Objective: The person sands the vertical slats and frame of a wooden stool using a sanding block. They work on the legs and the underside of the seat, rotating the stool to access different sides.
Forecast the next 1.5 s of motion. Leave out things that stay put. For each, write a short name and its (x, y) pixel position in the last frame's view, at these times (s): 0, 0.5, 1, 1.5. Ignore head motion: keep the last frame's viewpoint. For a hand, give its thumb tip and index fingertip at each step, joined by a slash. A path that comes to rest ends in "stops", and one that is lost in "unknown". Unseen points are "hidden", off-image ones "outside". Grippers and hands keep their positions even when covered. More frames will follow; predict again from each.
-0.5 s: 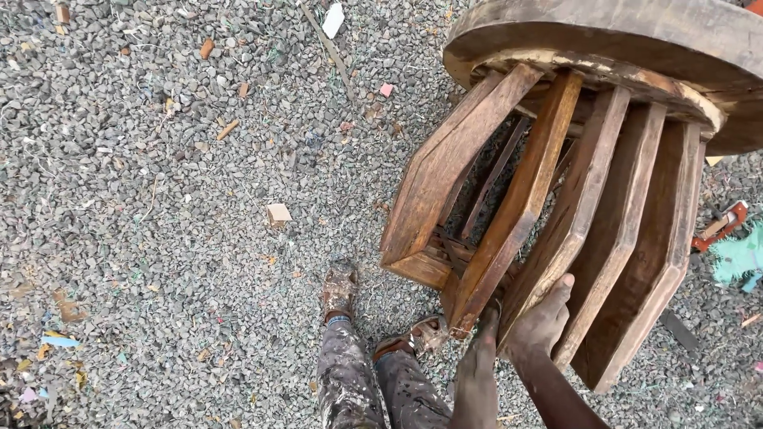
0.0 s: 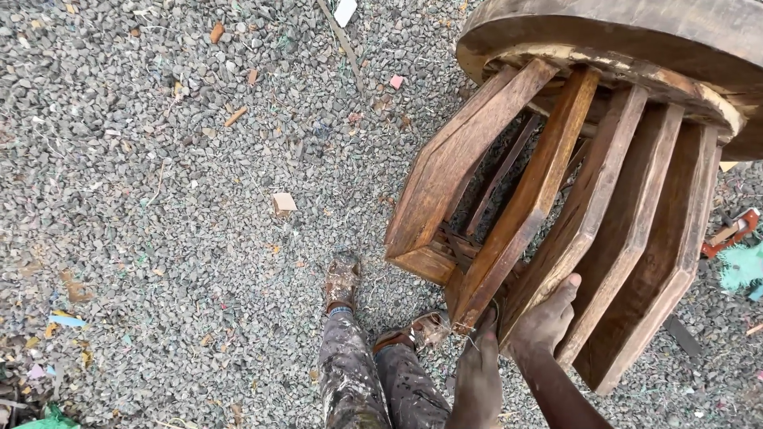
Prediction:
left hand: (483, 333)/(490, 333) (483, 306)/(473, 335) (487, 321)/(480, 336) (490, 307)/(491, 345)

